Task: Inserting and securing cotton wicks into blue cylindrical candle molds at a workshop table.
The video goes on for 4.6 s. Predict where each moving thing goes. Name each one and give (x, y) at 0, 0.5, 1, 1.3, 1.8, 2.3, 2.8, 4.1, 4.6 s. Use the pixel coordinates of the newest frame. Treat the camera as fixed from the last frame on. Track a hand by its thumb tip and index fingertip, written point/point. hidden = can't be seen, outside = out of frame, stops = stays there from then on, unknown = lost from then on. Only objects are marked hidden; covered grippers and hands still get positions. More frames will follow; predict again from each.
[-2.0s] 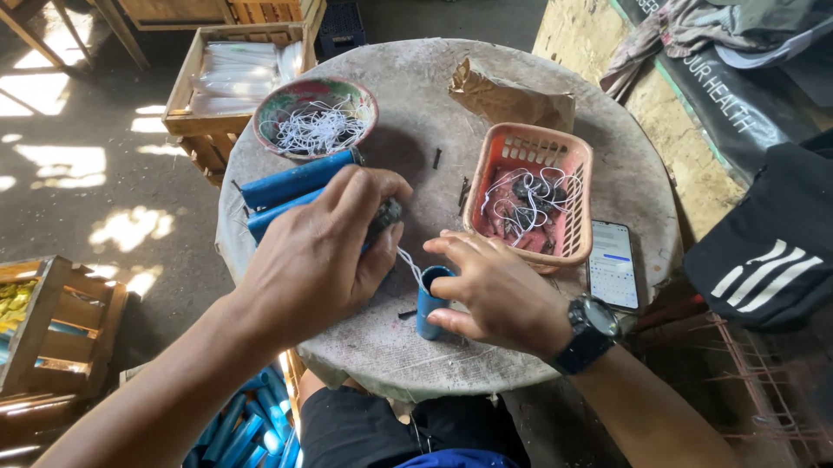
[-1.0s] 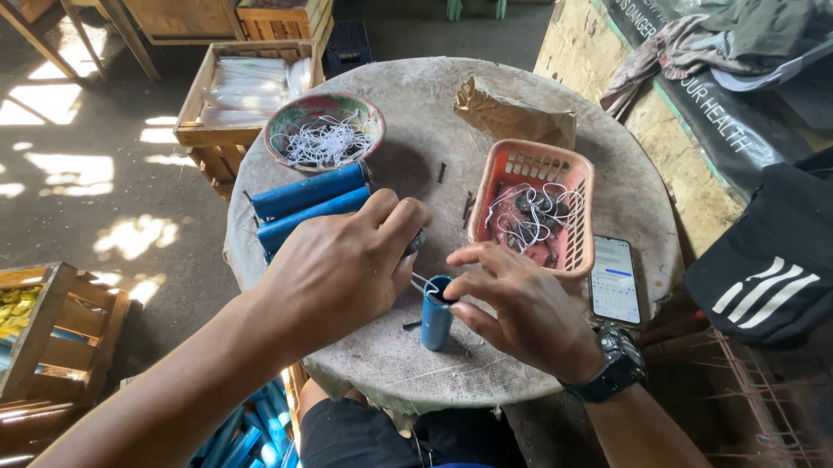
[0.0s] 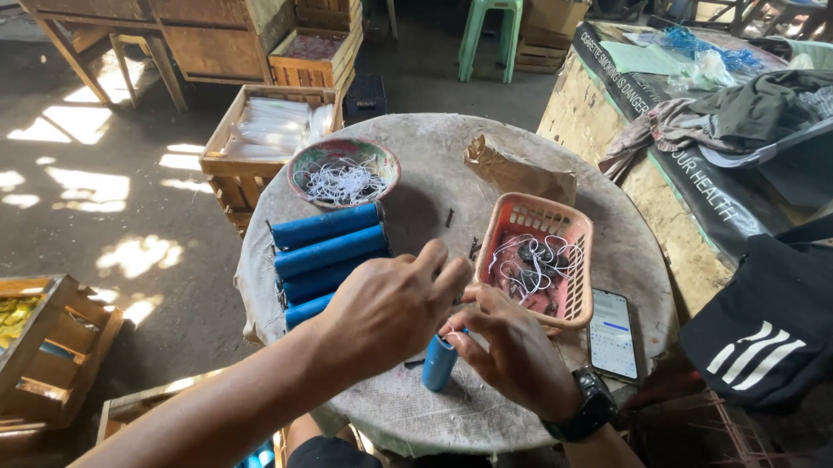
blue cylindrical candle mold: (439, 363) (436, 357) (437, 365) (442, 360) (457, 371) (454, 369) (441, 371) stops
round black mold cap: hidden hidden (459, 310) (454, 311) (457, 329) (457, 325) (454, 324) (458, 333) (456, 332)
left hand: (450, 292)/(455, 278) (454, 290)/(457, 275) (455, 308)/(456, 297) (460, 307)/(455, 289) (477, 363)/(468, 304) (472, 354)/(460, 309) (465, 354)/(452, 306) (446, 331)/(449, 324) (452, 321)/(445, 304)
right hand: (453, 339)/(449, 329) (442, 332)/(454, 308) (447, 343)/(446, 332) (445, 355)/(457, 317) (456, 356)/(482, 310) (461, 355)/(481, 312) (454, 354)/(475, 315) (450, 360)/(474, 322) (448, 351)/(458, 321)

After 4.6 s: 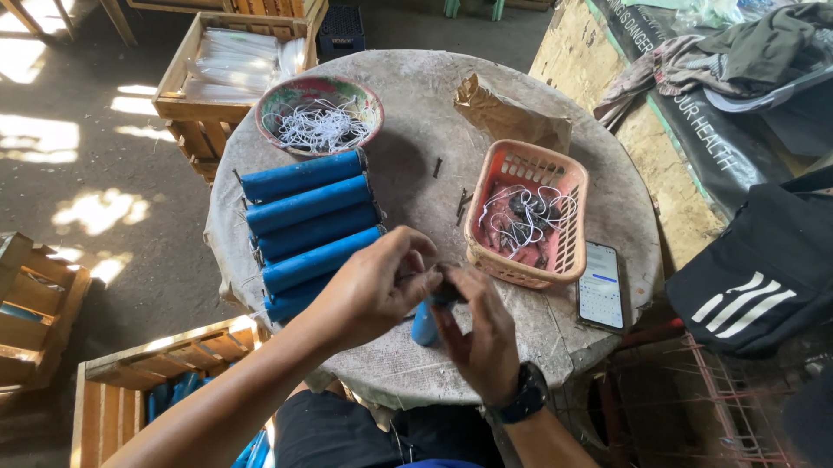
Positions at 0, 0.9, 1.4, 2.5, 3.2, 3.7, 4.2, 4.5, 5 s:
blue cylindrical candle mold: (426, 324) (586, 266) (578, 261) (550, 308) (494, 278) (478, 289) (468, 336) (482, 346) (472, 322)
round black mold cap: (444, 289) (575, 252) (655, 229) (617, 270) (579, 292) (489, 339) (454, 376) (455, 372) (455, 366)
left hand: (440, 278)/(432, 258) (493, 361)/(512, 318) (504, 332)/(501, 302) (485, 357)/(495, 352) (420, 286)/(432, 281) (467, 278)/(465, 275) (476, 314)/(472, 307) (507, 329)/(505, 309) (372, 283)/(373, 261)
right hand: (435, 308)/(447, 276) (607, 246)/(572, 214) (647, 247)/(624, 218) (611, 282)/(578, 259) (585, 308)/(574, 288) (487, 350)/(493, 316) (473, 339)/(493, 306) (492, 337)/(507, 309) (485, 320)/(484, 305)

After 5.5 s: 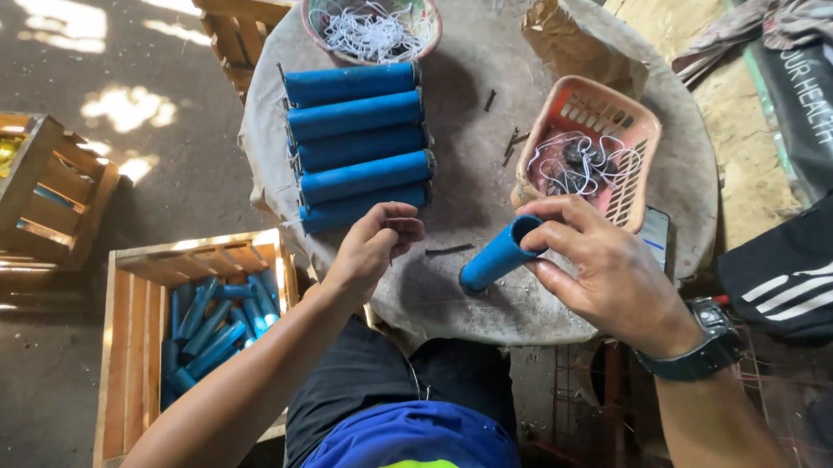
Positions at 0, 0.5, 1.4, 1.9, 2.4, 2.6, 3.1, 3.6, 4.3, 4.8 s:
blue cylindrical candle mold: (501, 255) (511, 263) (543, 295) (549, 252) (525, 236) (524, 237) (499, 253) (496, 264) (458, 247) hidden
round black mold cap: (467, 282) (483, 292) hidden hidden (498, 230) (495, 228) (458, 247) (463, 244) (455, 245) hidden
thin dark metal nail: (401, 220) (396, 259) hidden hidden (488, 287) (487, 293) hidden hidden hidden hidden
left hand: (391, 238)/(415, 216) (375, 249)/(384, 249) (527, 309)/(513, 309) (526, 259)/(518, 257) (478, 287)/(464, 296) (475, 292)/(464, 293) (472, 269)/(465, 269) (449, 216)/(444, 221) (527, 265)/(513, 276) (514, 257)/(502, 267)
right hand: (535, 267)/(525, 254) (545, 274)/(537, 264) (566, 318)/(560, 306) (580, 270)/(567, 256) (558, 249)/(555, 242) (559, 250)/(554, 242) (546, 269)/(531, 253) (544, 285)/(534, 273) (541, 308)/(540, 286) (543, 308)/(544, 285)

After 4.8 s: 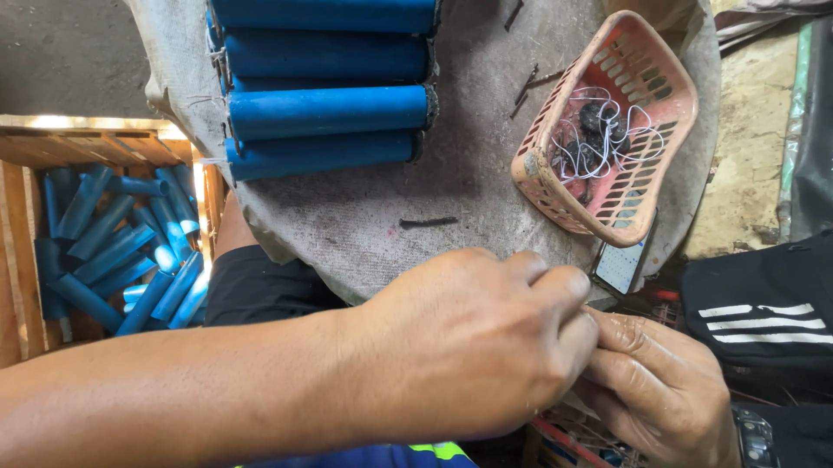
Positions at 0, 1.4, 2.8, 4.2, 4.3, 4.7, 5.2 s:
blue cylindrical candle mold: hidden hidden hidden (554, 332) (555, 332) (551, 343) (546, 350)
left hand: (567, 341)/(544, 347) (544, 328)/(541, 335) (537, 347)/(526, 353) (551, 308)/(508, 316) (555, 309)/(508, 319) (547, 316)/(514, 321) (548, 309)/(526, 300)
right hand: (566, 377)/(574, 349) (585, 376)/(580, 359) (584, 356)/(569, 342) (595, 362)/(559, 327) (587, 358)/(564, 333) (566, 363)/(553, 356) (566, 342)/(558, 341)

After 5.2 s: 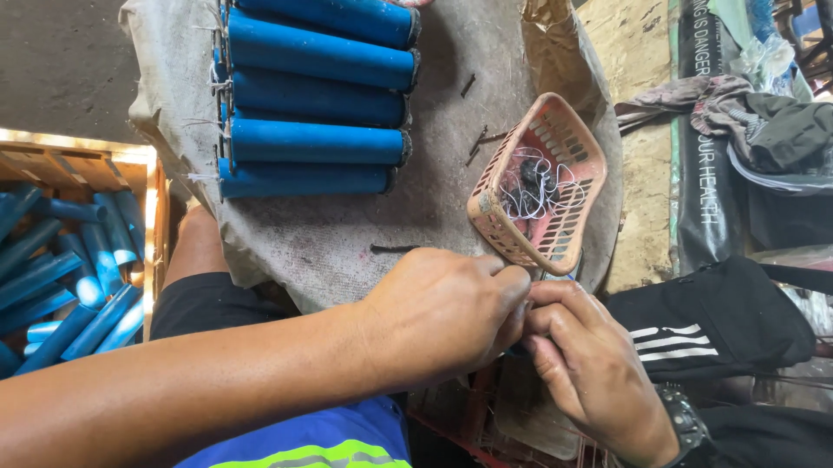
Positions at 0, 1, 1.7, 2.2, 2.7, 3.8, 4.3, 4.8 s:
blue cylindrical candle mold: (518, 346) (516, 339) (527, 350) (527, 349) (519, 347) (511, 329) (512, 338) (519, 344)
left hand: (519, 310)/(501, 304) (514, 305)/(486, 309) (527, 313)/(499, 316) (532, 316)/(508, 309) (523, 294)/(495, 309) (515, 272)/(498, 302) (528, 283)/(500, 311) (527, 287)/(503, 313)
right hand: (534, 336)/(527, 339) (534, 335)/(526, 332) (544, 340)/(536, 343) (543, 336)/(533, 333) (546, 330)/(536, 333) (539, 353)/(531, 334) (539, 345)/(536, 345) (544, 335)/(534, 331)

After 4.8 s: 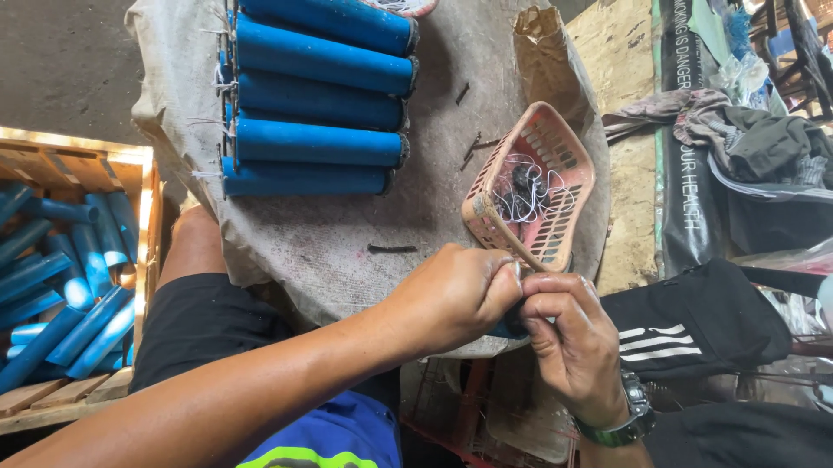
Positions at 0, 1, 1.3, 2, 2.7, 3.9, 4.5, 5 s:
blue cylindrical candle mold: (509, 325) (501, 334) (500, 331) (496, 319) (481, 310) (384, 282) (431, 299) (426, 296)
white cotton wick: hidden (522, 280) (517, 276) (503, 264) (496, 255) hidden (496, 266) (491, 252)
left hand: (516, 271)/(494, 298) (516, 283)/(492, 280) (512, 280)/(490, 292) (495, 267)/(482, 294) (491, 259)/(480, 287) (510, 272)/(492, 277) (490, 263)/(482, 277) (483, 249)/(485, 278)
right hand: (532, 316)/(523, 314) (524, 316)/(521, 322) (521, 321)/(514, 320) (518, 301)/(512, 305) (515, 291)/(508, 291) (517, 298)/(511, 296) (508, 287)/(509, 286) (501, 284)/(502, 281)

